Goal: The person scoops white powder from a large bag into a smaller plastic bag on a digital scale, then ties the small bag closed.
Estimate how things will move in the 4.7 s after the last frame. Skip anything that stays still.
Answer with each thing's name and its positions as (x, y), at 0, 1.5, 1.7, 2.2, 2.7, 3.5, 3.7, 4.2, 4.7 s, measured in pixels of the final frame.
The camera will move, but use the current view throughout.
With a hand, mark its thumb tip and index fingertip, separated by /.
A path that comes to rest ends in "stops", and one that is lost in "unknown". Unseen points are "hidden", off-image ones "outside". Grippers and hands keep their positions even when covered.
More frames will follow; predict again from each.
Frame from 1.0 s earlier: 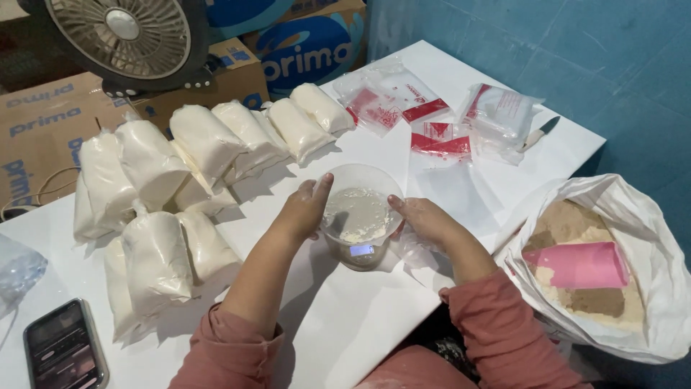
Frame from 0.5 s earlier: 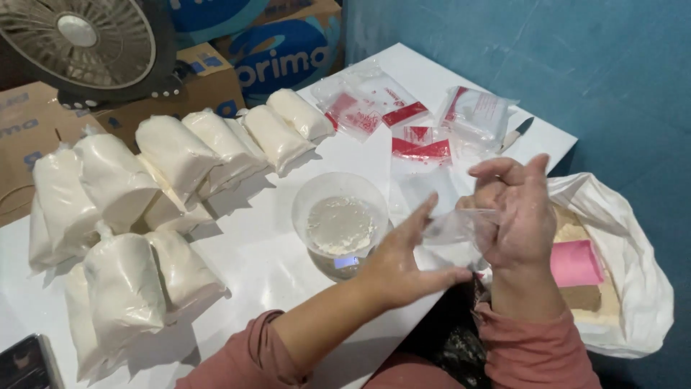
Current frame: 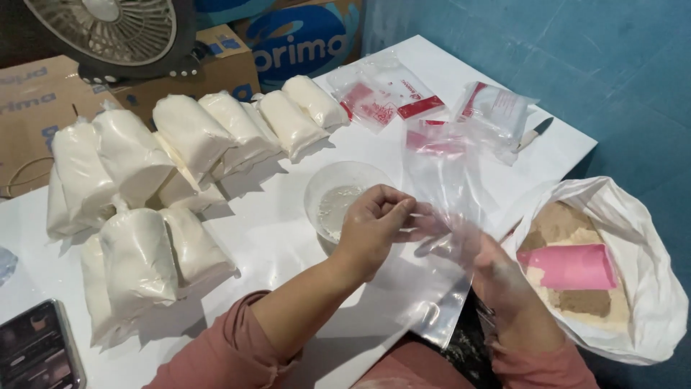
empty clear plastic bag: (445, 205) (446, 208) (455, 221) (445, 214) (433, 226) (421, 229) (423, 214) (417, 198) (397, 207)
left hand: (412, 203)/(409, 209) (405, 205)/(381, 143) (453, 282)/(459, 242) (425, 234)/(420, 234) (432, 237)/(431, 241) (401, 215)/(403, 188) (414, 230)/(423, 215) (406, 229)/(396, 201) (380, 216)/(395, 171)
right hand: (483, 253)/(423, 217) (445, 243)/(447, 248) (450, 262)/(455, 257) (446, 239)/(449, 255) (430, 255)/(445, 264) (439, 251)/(435, 213) (423, 246)/(433, 212) (433, 209)/(442, 191) (411, 214)/(424, 192)

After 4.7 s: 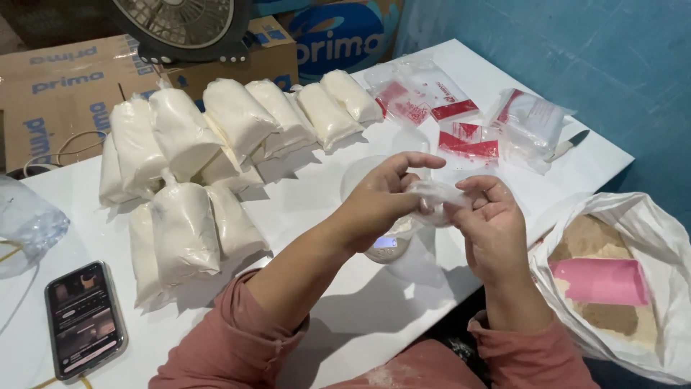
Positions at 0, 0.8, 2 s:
empty clear plastic bag: (434, 199) (454, 217) (429, 188)
left hand: (420, 204)/(437, 163) (449, 236)/(479, 183) (396, 198)/(416, 148)
right hand: (446, 207)/(461, 187) (444, 216)/(460, 187) (461, 183)/(465, 164)

